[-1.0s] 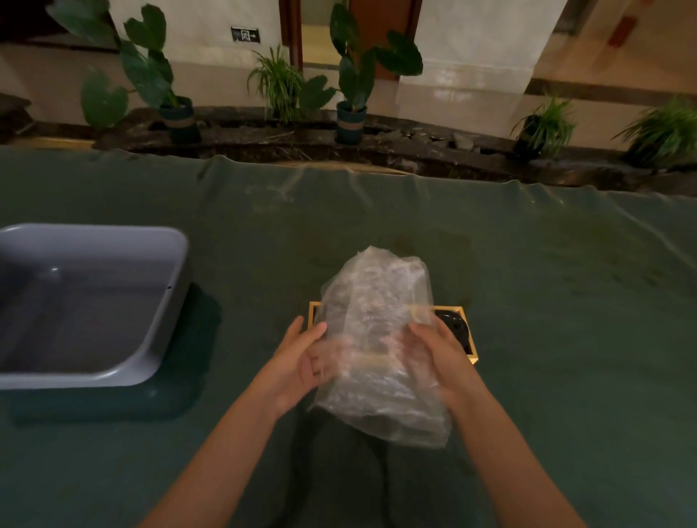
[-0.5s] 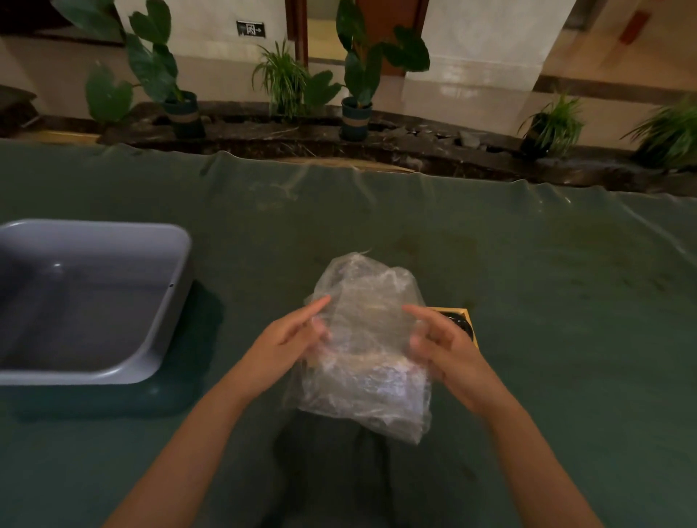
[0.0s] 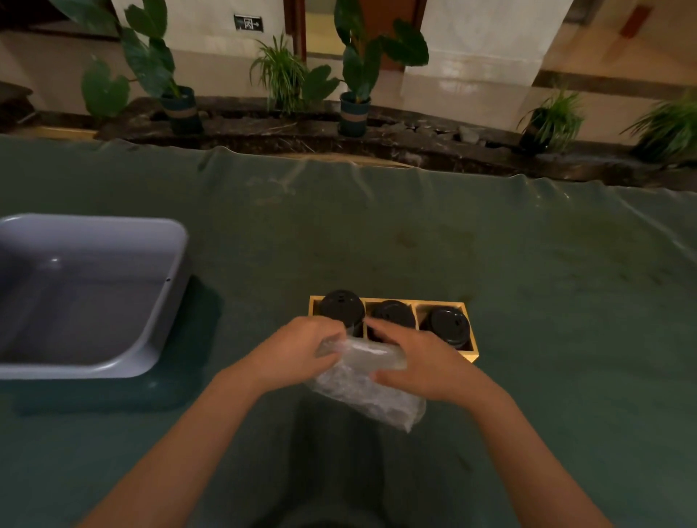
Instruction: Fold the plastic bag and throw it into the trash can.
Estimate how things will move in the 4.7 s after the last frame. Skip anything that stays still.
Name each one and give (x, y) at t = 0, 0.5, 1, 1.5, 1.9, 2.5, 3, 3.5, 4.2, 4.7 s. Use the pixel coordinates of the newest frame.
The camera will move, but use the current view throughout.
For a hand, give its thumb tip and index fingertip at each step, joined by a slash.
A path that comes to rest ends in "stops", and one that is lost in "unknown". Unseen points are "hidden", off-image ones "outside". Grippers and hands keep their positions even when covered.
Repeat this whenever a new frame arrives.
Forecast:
clear plastic bag: (366, 376) (366, 343) (362, 343) (367, 329) (371, 353) (478, 411) outside outside outside outside
left hand: (340, 347)/(349, 330) (341, 343)/(291, 299) (350, 341)/(356, 295) (362, 349)/(373, 313) (341, 344)/(346, 335) (444, 395)/(451, 377) outside outside outside outside
right hand: (378, 367)/(367, 344) (393, 338)/(425, 301) (383, 368)/(374, 324) (393, 362)/(384, 297) (397, 345)/(391, 337) (510, 439)/(522, 395) outside outside outside outside

